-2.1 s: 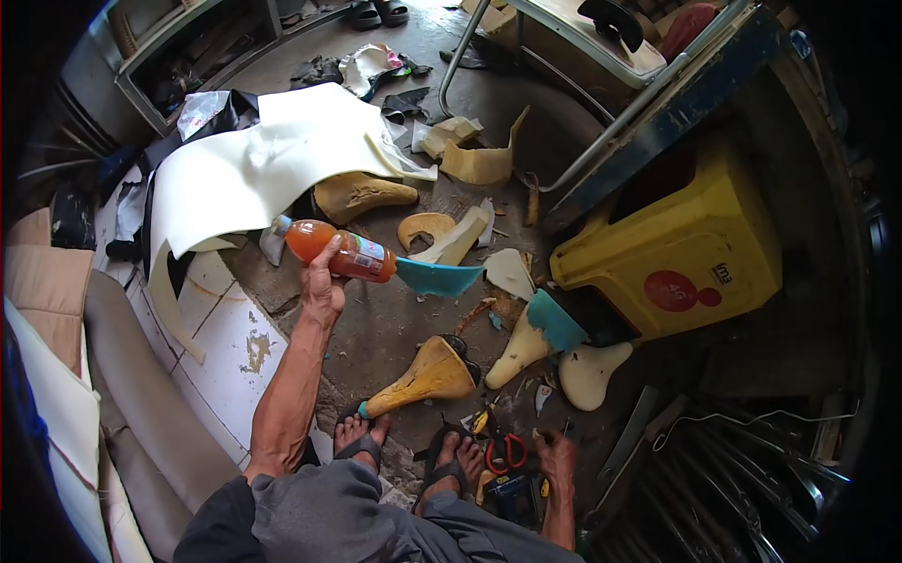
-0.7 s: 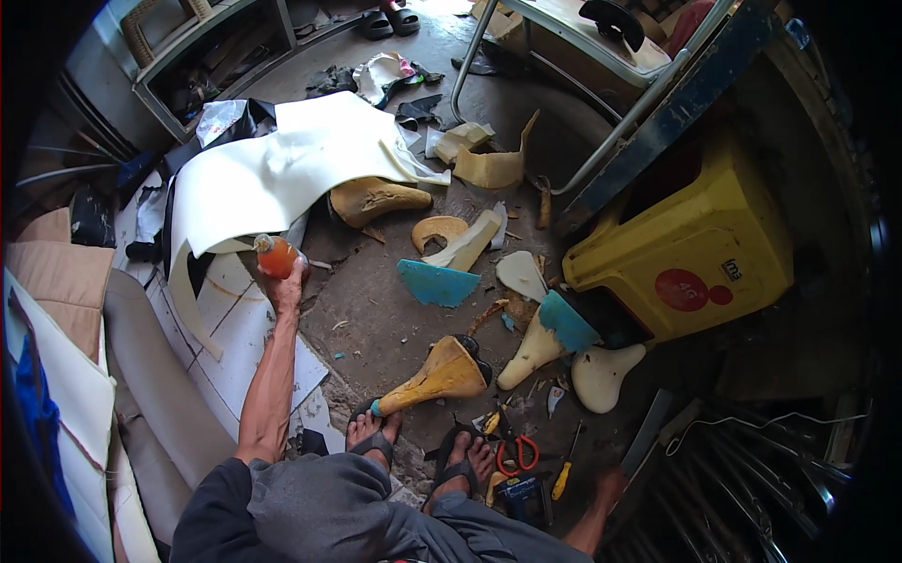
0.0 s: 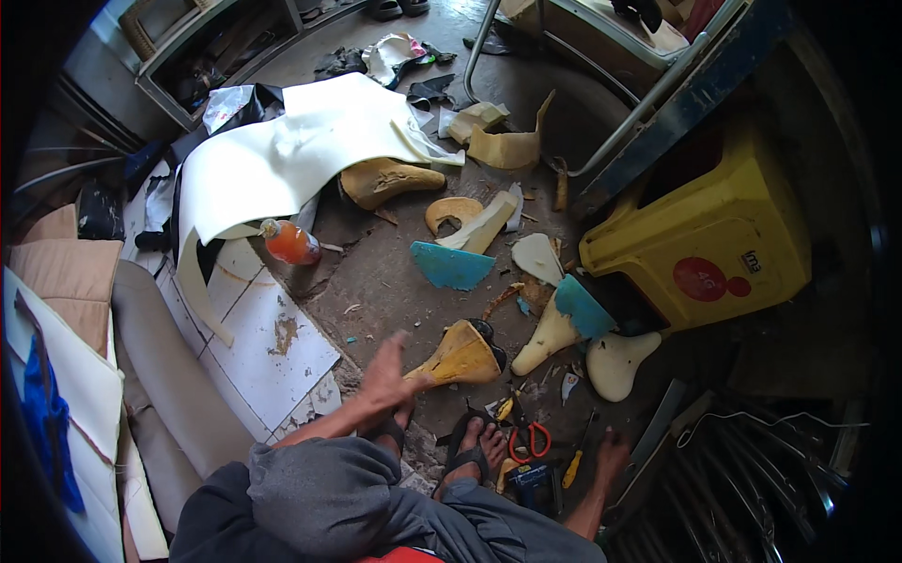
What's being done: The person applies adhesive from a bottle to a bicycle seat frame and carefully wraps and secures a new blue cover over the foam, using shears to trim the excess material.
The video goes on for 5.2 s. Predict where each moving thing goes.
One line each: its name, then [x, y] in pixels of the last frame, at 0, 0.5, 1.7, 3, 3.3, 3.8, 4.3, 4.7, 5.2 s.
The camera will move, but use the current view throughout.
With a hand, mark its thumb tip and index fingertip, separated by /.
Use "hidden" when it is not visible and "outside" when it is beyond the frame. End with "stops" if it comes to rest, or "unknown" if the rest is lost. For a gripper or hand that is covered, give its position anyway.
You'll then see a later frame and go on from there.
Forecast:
yellow-brown foam bicycle saddle: [454, 359] [376, 315] [315, 311] stops
cream foam bicycle saddle: [551, 334] [551, 334] [450, 383] [461, 386] stops
blue foam cover piece: [582, 307] [582, 307] [582, 307] [487, 343] [472, 286] [482, 356] [472, 356] stops
left hand: [423, 372]/[403, 337] [374, 357]/[355, 339] [426, 390]/[423, 371] [446, 332]/[444, 321] [448, 325]/[442, 309] [456, 327]/[445, 300] [446, 319]/[443, 319] stops
right hand: [609, 428]/[613, 432] [574, 384]/[577, 379] [463, 418]/[472, 415] [544, 361]/[539, 360] [556, 356]/[549, 352] [516, 377]/[514, 371] [511, 365]/[509, 363] [514, 357]/[509, 357] [513, 357]/[508, 357]

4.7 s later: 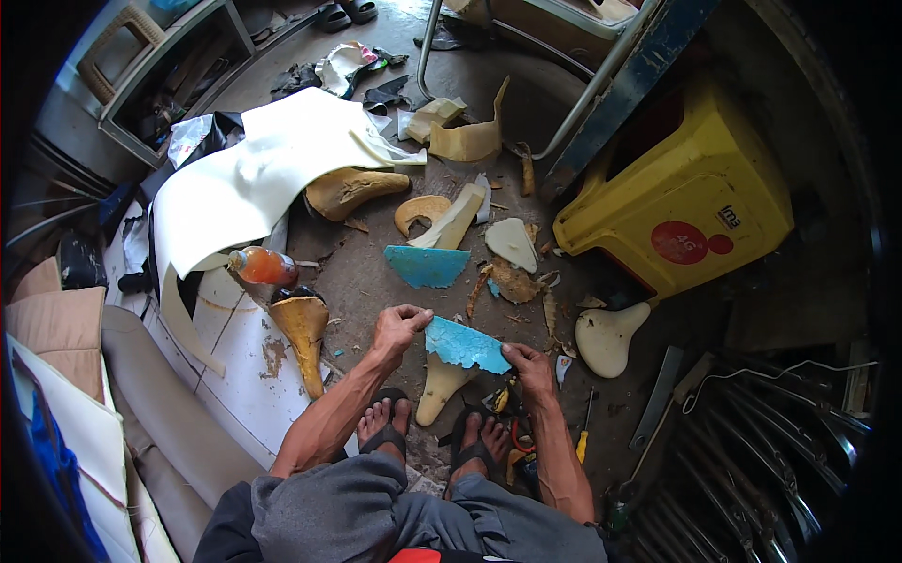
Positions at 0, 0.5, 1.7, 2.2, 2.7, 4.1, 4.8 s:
blue foam cover piece: [467, 345] [466, 345] [460, 354] [439, 369] [400, 358] [410, 379] [467, 370]
left hand: [430, 313]/[427, 317] [431, 313]/[428, 318] [429, 326]/[431, 328] [400, 334]/[407, 337] [385, 327]/[397, 332] [375, 331]/[388, 337] [413, 335]/[434, 345]
right hand: [504, 347]/[500, 348] [503, 347]/[499, 348] [495, 358]/[492, 350] [480, 365]/[470, 359] [452, 338]/[439, 347] [446, 380]/[446, 367] [509, 360]/[497, 359]

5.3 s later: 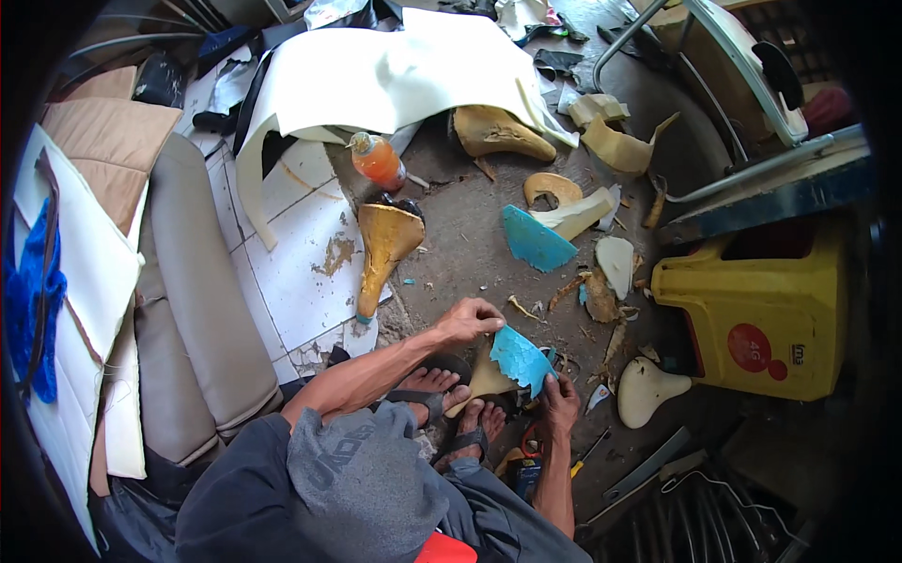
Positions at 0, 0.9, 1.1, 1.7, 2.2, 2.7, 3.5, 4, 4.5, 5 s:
cream foam bicycle saddle: [488, 376] [488, 376] [488, 376] [488, 376] [488, 376] [498, 378] [510, 379] [514, 379] [529, 381] [515, 382]
left hand: [503, 323]/[502, 327] [503, 316]/[495, 318] [498, 318]/[489, 321] [491, 321]/[489, 317] [499, 311]/[497, 303] [530, 329]/[509, 337] [515, 376]/[530, 345] [529, 320]/[531, 305] [532, 324]/[533, 312] [527, 339]/[521, 335]
right hand: [552, 376]/[550, 372] [571, 376]/[566, 378] [561, 379]/[556, 382] [540, 371]/[538, 368] [558, 366]/[555, 359] [545, 346]/[515, 351] [525, 351]/[526, 345] [510, 338]/[519, 333] [570, 340]/[551, 328] [543, 335]/[521, 331]

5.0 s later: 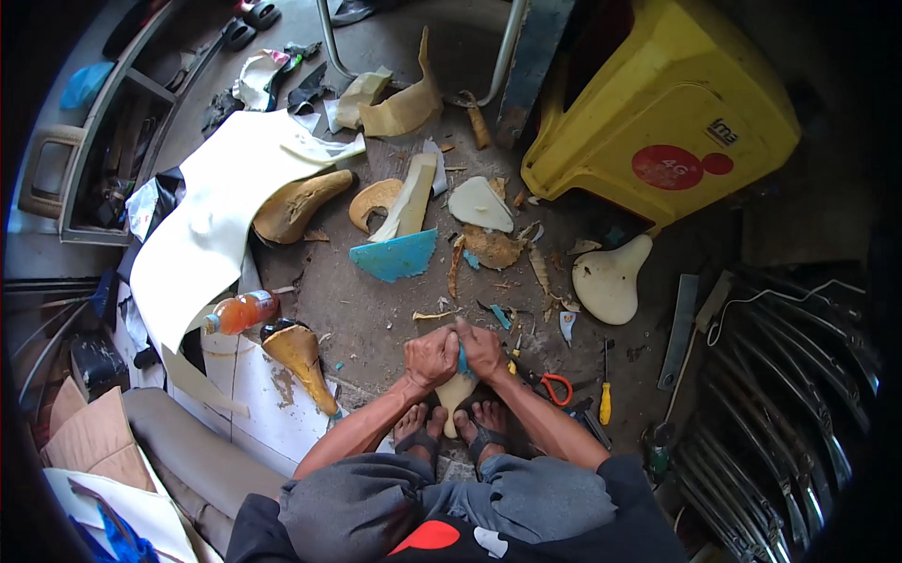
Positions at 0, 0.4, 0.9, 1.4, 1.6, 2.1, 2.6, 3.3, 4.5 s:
cream foam bicycle saddle: [455, 390] [458, 394] [450, 397] [459, 386] [451, 386] [454, 386] [437, 309] [453, 319] [572, 304]
blue foam cover piece: [462, 359] [467, 344] [443, 348] [463, 353] [453, 352] [474, 353] [393, 321] [427, 332] [531, 356]
left hand: [455, 334]/[452, 332] [469, 338]/[464, 321] [428, 322]/[437, 325] [444, 318]/[448, 316] [453, 322]/[452, 316] [487, 336]/[463, 332] [359, 287]/[403, 278] [395, 310]/[423, 299] [505, 377]/[513, 363]
right hand: [466, 320]/[453, 326] [473, 311]/[462, 323] [439, 338]/[445, 319] [468, 313]/[463, 310] [459, 311]/[450, 314] [546, 307]/[522, 308] [505, 302]/[508, 277] [508, 329]/[512, 328] [571, 312]/[536, 298]

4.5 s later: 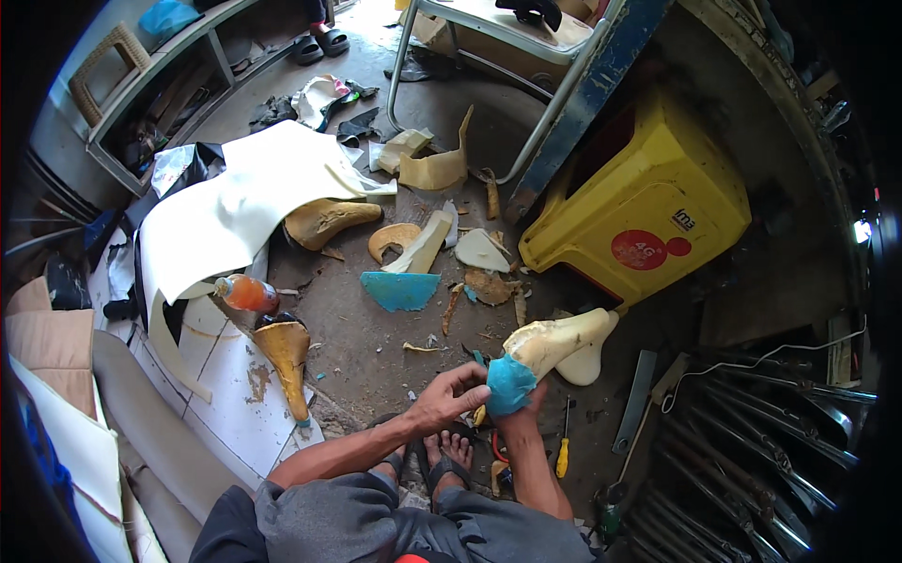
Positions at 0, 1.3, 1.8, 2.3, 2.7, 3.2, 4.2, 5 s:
cream foam bicycle saddle: [548, 346] [423, 346] [418, 345] [415, 349] [416, 363] [416, 380] [417, 389] [420, 398]
blue foam cover piece: [509, 386] [452, 290] [429, 287] [428, 294] [438, 311] [448, 326] [463, 346] [472, 368]
orange-handled shears: [500, 443] [500, 443] [504, 430] [496, 385] [489, 388] [497, 387] stops
left hand: [489, 392]/[494, 388] [414, 327]/[417, 319] [396, 322]/[399, 316] [403, 332]/[404, 316] [412, 343]/[414, 328] [416, 347]/[422, 348] [424, 357]/[431, 356] [428, 366]/[433, 377]
right hand: [542, 363]/[514, 347] [490, 402]/[498, 402] [501, 439]/[520, 422] [479, 402]/[510, 381] [477, 406]/[502, 391] [489, 402]/[510, 383] [493, 407]/[511, 384] [498, 407]/[510, 384]

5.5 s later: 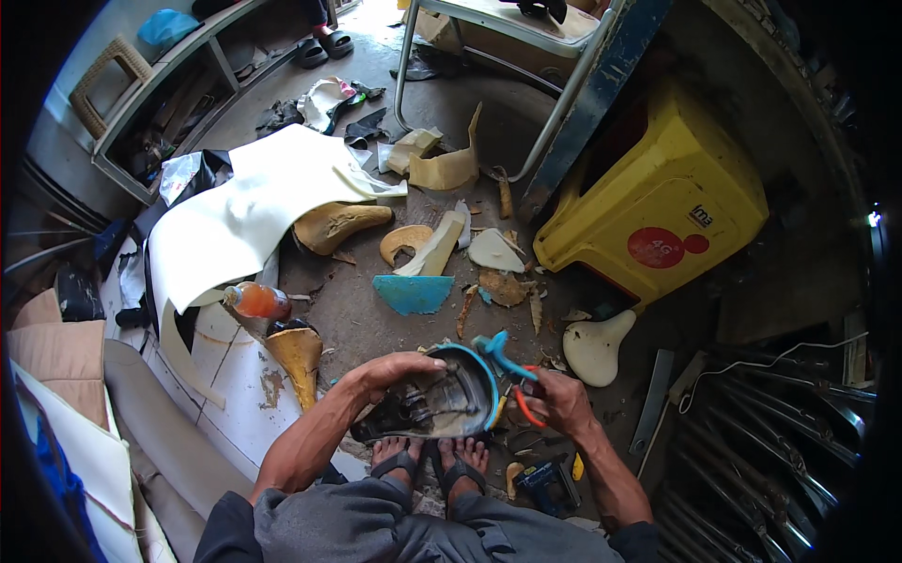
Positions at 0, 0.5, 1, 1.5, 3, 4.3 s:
cream foam bicycle saddle: [433, 400] [438, 368] [401, 367] [423, 374] [440, 372] [450, 357]
blue foam cover piece: [485, 369] [458, 314] [428, 331] [440, 353] [464, 338] [464, 322]
orange-handled shears: [519, 384] [506, 396] [535, 403] [538, 406] [538, 409] [509, 394]
left hand: [439, 366]/[447, 372] [435, 350]/[430, 320] [435, 365]/[413, 325] [445, 370]/[411, 332] [460, 372]/[471, 361] [445, 384]/[421, 363]
right hand: [519, 400]/[531, 377] [492, 413]/[521, 396] [533, 418]/[550, 409] [468, 394]/[473, 378] [541, 434]/[556, 419] [495, 407]/[523, 388]

